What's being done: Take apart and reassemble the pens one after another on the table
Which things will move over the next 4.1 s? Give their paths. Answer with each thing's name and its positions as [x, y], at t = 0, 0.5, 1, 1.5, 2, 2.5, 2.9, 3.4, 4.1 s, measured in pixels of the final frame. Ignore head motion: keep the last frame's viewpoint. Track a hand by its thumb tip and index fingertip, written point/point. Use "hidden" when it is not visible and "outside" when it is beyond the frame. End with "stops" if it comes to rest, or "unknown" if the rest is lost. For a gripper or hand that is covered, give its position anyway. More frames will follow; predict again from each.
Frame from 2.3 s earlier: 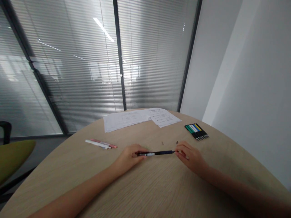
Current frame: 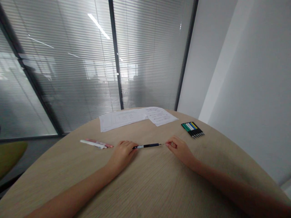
black click pen: [146, 146] [147, 147] [149, 148] [150, 148] [144, 142] [146, 145] [148, 147] [150, 149] [152, 151]
small pen spring: [164, 144] [164, 145] [163, 147] [165, 145] [158, 136] [161, 141] hidden hidden hidden
metal pen tip cone: [173, 141] [173, 141] [173, 141] [173, 141] [173, 141] [168, 143] [166, 145] [166, 147] [168, 149]
left hand: [136, 149]/[138, 148] [136, 149]/[139, 148] [138, 151]/[141, 150] [139, 151]/[141, 151] [136, 147]/[138, 148] [137, 149]/[140, 148] [138, 151]/[141, 149] [139, 152]/[142, 151] [141, 154]/[143, 153]
right hand: [168, 144]/[167, 146] [167, 145]/[167, 146] [166, 148]/[165, 149] [166, 146]/[165, 147] [177, 138]/[174, 136] [170, 143]/[168, 143] [167, 147]/[166, 146] [166, 149]/[165, 148] [166, 145]/[168, 158]

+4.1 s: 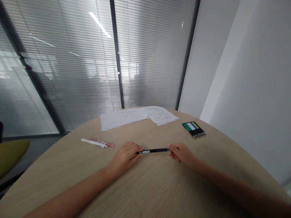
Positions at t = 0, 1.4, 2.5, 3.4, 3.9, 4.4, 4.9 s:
black click pen: [152, 151] [151, 151] [151, 157] [187, 135] [192, 140] [191, 142] [192, 143]
metal pen tip cone: [169, 149] [168, 149] hidden [186, 151] [192, 157] [191, 160] [191, 160]
left hand: [142, 154]/[143, 153] [141, 153]/[143, 151] [148, 159]/[149, 159] [146, 166]/[146, 150] stops
right hand: [167, 144]/[169, 157] [167, 148]/[170, 154] [162, 162]/[154, 156] [186, 126]/[187, 128] [193, 118]/[197, 133] [190, 122]/[185, 127] [190, 123]/[184, 128]

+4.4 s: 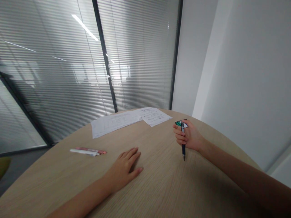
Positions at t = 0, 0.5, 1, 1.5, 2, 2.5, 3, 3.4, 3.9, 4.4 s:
black click pen: [183, 140] [184, 141] [184, 140] [184, 140] [184, 138] [180, 135] [179, 134] [179, 136] [178, 135] [180, 131]
metal pen tip cone: [184, 158] [185, 158] [186, 157] [186, 156] [189, 154] [188, 147] [188, 146] [188, 144] hidden hidden
right hand: [181, 121]/[176, 127] [181, 122]/[175, 127] [181, 121]/[176, 127] [182, 121]/[176, 126] [179, 122]/[178, 129] [179, 138]/[176, 135] [180, 136]/[178, 134] [182, 138]/[185, 139] [189, 143]/[192, 147] [184, 134]/[186, 137]

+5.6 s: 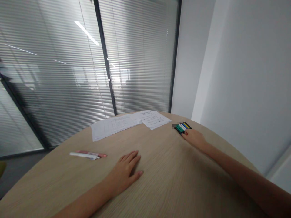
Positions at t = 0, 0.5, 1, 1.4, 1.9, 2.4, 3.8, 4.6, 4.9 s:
pink pen: [93, 154] [93, 154] [92, 154] [91, 155] [108, 141] [113, 159] [108, 166] stops
pink pen tip cone: [105, 156] [105, 156] [109, 149] [113, 143] [117, 135] [121, 178] [117, 186] [120, 182] [121, 180]
left hand: [141, 172]/[140, 157] [141, 173]/[141, 158] [101, 152]/[107, 150] [104, 154]/[105, 159] [114, 139]/[115, 138] [106, 138]/[106, 137] [104, 143]/[101, 142] [101, 143]/[98, 143] [100, 145]/[96, 144]
right hand: [183, 134]/[185, 137] [163, 159]/[159, 148] stops

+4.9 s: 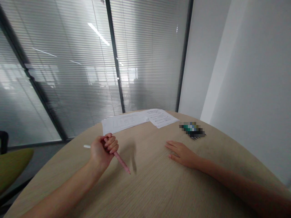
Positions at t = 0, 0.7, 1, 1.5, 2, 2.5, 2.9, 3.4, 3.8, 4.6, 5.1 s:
pink pen: [119, 157] [130, 152] [145, 158] [154, 150] [154, 148] stops
pink pen tip cone: [129, 173] [146, 160] [160, 164] [172, 145] [172, 144] [171, 145] [171, 146] [171, 145] [171, 145] [171, 148] [171, 146]
left hand: [110, 139]/[107, 137] [118, 139]/[116, 143] [133, 146]/[132, 150] [145, 157]/[146, 154] [141, 155]/[142, 155] [142, 153]/[144, 156] [140, 149]/[140, 160] [142, 153]/[141, 152] [141, 150]/[141, 158] stops
right hand: [169, 156]/[165, 147] [165, 159]/[160, 157] [160, 163]/[162, 172] [171, 142]/[172, 150] stops

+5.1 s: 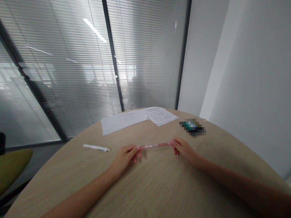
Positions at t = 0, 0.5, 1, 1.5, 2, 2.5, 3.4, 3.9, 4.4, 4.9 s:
pink pen tip cone: [171, 143] [172, 142] [171, 142] [171, 142] [172, 142] [172, 142] [176, 139] [176, 143] [176, 147] hidden
left hand: [140, 147]/[142, 156] [140, 146]/[142, 154] [139, 146]/[140, 153] [139, 145]/[141, 152] [139, 145]/[139, 153] [138, 144]/[138, 153] stops
right hand: [171, 142]/[172, 148] [171, 141]/[172, 147] [170, 142]/[169, 143] [171, 142]/[171, 146] [171, 142]/[171, 144] [170, 144]/[171, 143] [176, 139]/[176, 141] [177, 143]/[176, 144] [178, 143]/[175, 146] [173, 148]/[172, 150]

